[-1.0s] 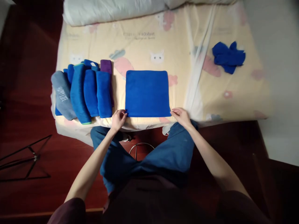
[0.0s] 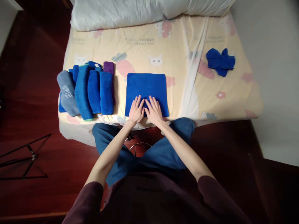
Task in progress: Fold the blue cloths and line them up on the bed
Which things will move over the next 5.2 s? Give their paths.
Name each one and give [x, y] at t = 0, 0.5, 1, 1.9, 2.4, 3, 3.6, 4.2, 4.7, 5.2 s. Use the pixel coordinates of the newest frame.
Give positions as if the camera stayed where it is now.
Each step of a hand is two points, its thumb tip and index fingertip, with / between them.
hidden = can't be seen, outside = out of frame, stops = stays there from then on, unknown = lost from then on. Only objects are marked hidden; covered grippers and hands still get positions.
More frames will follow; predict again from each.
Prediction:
left hand: [144, 108]/[145, 100] [134, 118]/[131, 108] [122, 136]/[124, 130] [126, 118]/[132, 111] [128, 112]/[129, 111] [127, 116]/[129, 115] [128, 114]/[127, 114] [127, 114]/[125, 115] [127, 118]/[123, 111] [130, 119]/[131, 109]
right hand: [147, 109]/[146, 99] [159, 116]/[160, 106] [177, 122]/[174, 119] [167, 119]/[163, 114] [169, 117]/[164, 109] [169, 121]/[165, 113] [167, 115]/[167, 116] [168, 113]/[168, 112] [170, 116]/[171, 110] [163, 118]/[162, 111]

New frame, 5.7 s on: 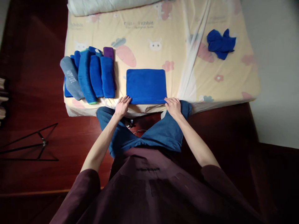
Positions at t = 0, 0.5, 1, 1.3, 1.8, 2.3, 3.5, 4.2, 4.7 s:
left hand: [127, 103]/[132, 97] [128, 102]/[129, 100] [127, 96]/[125, 99] [128, 94]/[125, 98] [134, 104]/[136, 97] [133, 100]/[137, 92] [128, 90]/[126, 89] [127, 91]/[125, 91] [137, 103]/[139, 94]
right hand: [166, 102]/[163, 99] [169, 103]/[166, 98] [168, 96]/[168, 100] [167, 95]/[167, 100] [166, 104]/[163, 97] [161, 101]/[159, 94] [167, 89]/[166, 92] [166, 90]/[167, 92] [160, 100]/[158, 91]

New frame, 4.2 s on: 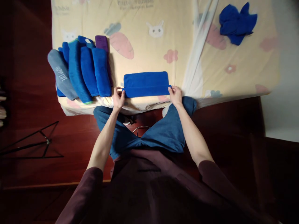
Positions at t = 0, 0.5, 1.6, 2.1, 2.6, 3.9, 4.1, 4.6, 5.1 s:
small square blue cloth: [146, 85] [146, 83] [145, 88] [146, 85] [147, 85] [144, 83] [137, 79] [114, 65] [113, 68]
left hand: [125, 90]/[122, 89] [136, 102]/[137, 93] [126, 100]/[131, 92] [126, 84]/[123, 83] [139, 98]/[138, 88] [120, 80]/[120, 75] [113, 73]/[112, 66] [86, 35]/[84, 27] [78, 36]/[55, 11]
right hand: [168, 86]/[168, 89] [161, 99]/[158, 88] [166, 95]/[164, 89] [167, 83]/[166, 83] [157, 93]/[156, 85] [161, 87]/[158, 81] [152, 87]/[151, 84] [120, 91]/[122, 85] [117, 93]/[122, 76]

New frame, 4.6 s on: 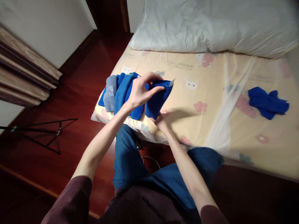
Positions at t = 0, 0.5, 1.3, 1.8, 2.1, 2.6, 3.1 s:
small square blue cloth: [158, 100] [152, 98] [155, 91] [152, 96] stops
long blue cloth: [268, 103] [268, 103] [268, 103] [268, 103] [268, 103] outside [218, 166]
left hand: [166, 87]/[162, 80] [156, 84]/[149, 67] [157, 105]/[160, 102] [184, 124]/[188, 119] [189, 128]/[194, 121] [189, 128]/[192, 122] [201, 177]/[203, 168]
right hand: [150, 117]/[153, 113] [147, 118]/[157, 107] [142, 117]/[142, 110] [231, 119]/[238, 114] [244, 103]/[252, 101] outside [208, 171]/[203, 169]

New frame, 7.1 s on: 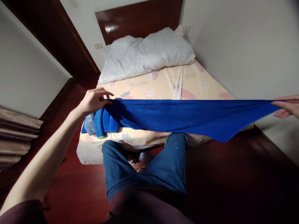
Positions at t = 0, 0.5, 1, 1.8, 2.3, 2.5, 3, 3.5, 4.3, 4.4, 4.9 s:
long blue cloth: [182, 116] [178, 99] [172, 101] [165, 116] stops
left hand: [113, 102]/[113, 97] [122, 80]/[121, 83] [128, 112]/[131, 112] [129, 132]/[133, 130] [147, 125]/[149, 121] [157, 121]/[157, 114] [148, 121]/[146, 115] [138, 121]/[133, 116] [160, 117]/[160, 111] [160, 115]/[160, 110] [148, 108]/[144, 105]

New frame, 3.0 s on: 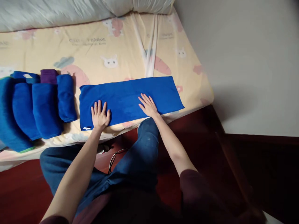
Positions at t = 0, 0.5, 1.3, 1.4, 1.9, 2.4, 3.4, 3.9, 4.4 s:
left hand: [110, 110]/[106, 102] [94, 112]/[85, 105] [127, 102]/[126, 94] [127, 99]/[126, 91] [108, 90]/[102, 84] [94, 87]/[88, 81] [96, 162]/[98, 152] [106, 166]/[110, 161] [113, 139]/[116, 139]
right hand: [140, 104]/[138, 97] [168, 98]/[172, 93] [126, 99]/[124, 91] [127, 95]/[125, 88] [150, 84]/[152, 78] [170, 80]/[172, 76] [158, 118]/[159, 110] [131, 129]/[135, 121] [134, 125]/[134, 119]

